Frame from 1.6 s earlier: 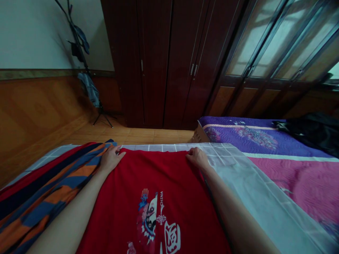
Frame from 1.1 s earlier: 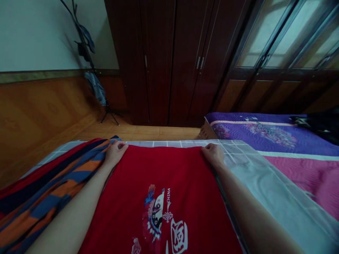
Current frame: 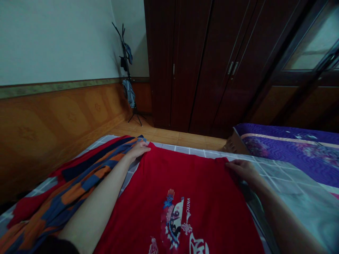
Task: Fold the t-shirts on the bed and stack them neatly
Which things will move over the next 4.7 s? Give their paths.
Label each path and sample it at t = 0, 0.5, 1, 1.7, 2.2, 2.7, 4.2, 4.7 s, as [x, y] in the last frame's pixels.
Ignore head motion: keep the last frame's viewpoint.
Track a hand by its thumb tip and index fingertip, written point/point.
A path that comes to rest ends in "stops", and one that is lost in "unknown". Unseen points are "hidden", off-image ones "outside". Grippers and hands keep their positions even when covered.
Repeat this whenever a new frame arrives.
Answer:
red printed t-shirt: [179, 212] [177, 204] [176, 207] [174, 212] stops
left hand: [152, 149]/[149, 149] [145, 144]/[144, 146] [147, 146]/[146, 148] [168, 153]/[170, 149] [157, 156]/[156, 147] [176, 174]/[177, 159] [142, 201]/[146, 178] [139, 198]/[142, 176]
right hand: [226, 164]/[227, 169] [227, 156]/[225, 157] [222, 161]/[223, 163] [205, 163]/[206, 151] [206, 168]/[212, 157] [187, 177]/[189, 162] [190, 199]/[200, 181] [196, 227]/[209, 202]

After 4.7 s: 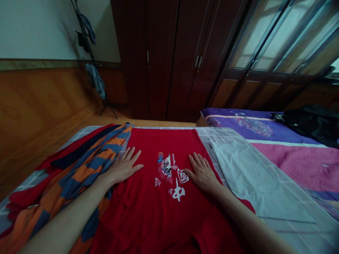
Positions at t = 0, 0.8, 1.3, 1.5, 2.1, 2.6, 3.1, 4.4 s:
red printed t-shirt: [164, 185] [164, 185] [155, 181] [154, 179] [154, 179] [154, 181] [154, 183] [157, 185]
left hand: [142, 165]/[140, 151] [152, 182]/[155, 164] outside outside outside outside outside outside
right hand: [184, 169]/[190, 156] [257, 232]/[259, 226] [257, 231]/[263, 240] [270, 243]/[267, 229] [273, 248]/[269, 229] [281, 249]/outside [282, 244]/[270, 237] [249, 242]/[231, 220]

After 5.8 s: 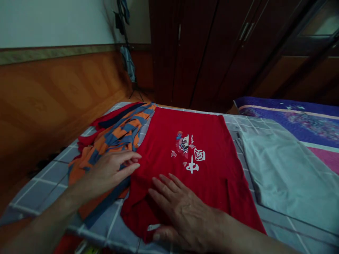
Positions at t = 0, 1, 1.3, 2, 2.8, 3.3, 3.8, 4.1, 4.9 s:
left hand: [139, 164]/[142, 158] [94, 169]/[102, 171] [120, 178]/[118, 165] [116, 167]/[115, 166] [113, 173]/[116, 161] [116, 163]/[110, 166] [139, 177]/[146, 170] [147, 177]/[150, 167] [128, 164]/[134, 153]
right hand: [154, 241]/[148, 191] [142, 241]/[135, 202] outside/[117, 209] outside/[115, 211] outside/[116, 212] outside/[116, 212] outside/[114, 211] outside/[116, 213] [125, 250]/[125, 211]

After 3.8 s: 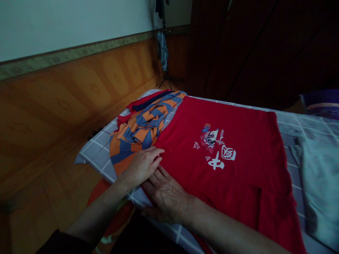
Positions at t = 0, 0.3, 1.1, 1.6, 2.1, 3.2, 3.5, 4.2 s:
orange and blue striped shirt: [142, 129] [142, 129] [143, 127] [141, 124] [136, 133] stops
left hand: [161, 158]/[167, 153] [168, 160]/[172, 152] [153, 145]/[159, 136] [140, 139]/[147, 140] [163, 158]/[170, 144] [163, 211]/[171, 201] [157, 207]/[166, 207] [155, 197]/[152, 201]
right hand: [141, 214]/[138, 178] [141, 213]/[140, 179] [143, 209]/[146, 181] [144, 209]/[146, 182] [142, 212]/[143, 185] [201, 208]/[192, 198] outside/[210, 253] outside/[210, 237]

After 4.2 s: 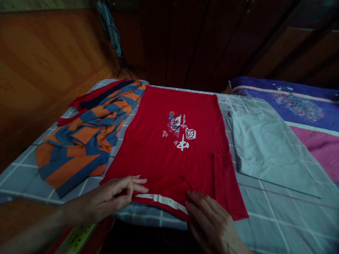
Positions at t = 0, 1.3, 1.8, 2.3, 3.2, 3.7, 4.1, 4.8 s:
red printed t-shirt: [175, 141] [177, 144] [179, 140] [182, 134] [181, 125] [182, 126] [178, 124] [178, 124]
left hand: [130, 198]/[128, 203] [111, 181]/[134, 176] unknown
right hand: [195, 218]/[185, 206] [254, 204]/[230, 197] unknown

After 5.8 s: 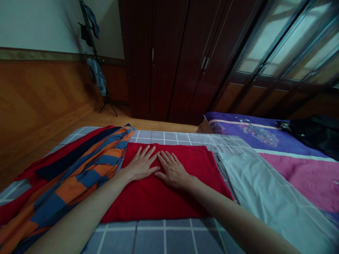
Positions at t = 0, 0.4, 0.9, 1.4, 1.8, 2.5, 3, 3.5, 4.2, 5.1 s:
right hand: [156, 174]/[159, 155] [189, 154]/[193, 144] [183, 171]/[189, 156] [177, 202]/[179, 177] [178, 202]/[180, 177] [179, 201]/[180, 178] [179, 201]/[180, 177] [179, 201]/[180, 177] [175, 204]/[175, 180] [148, 165]/[146, 154]

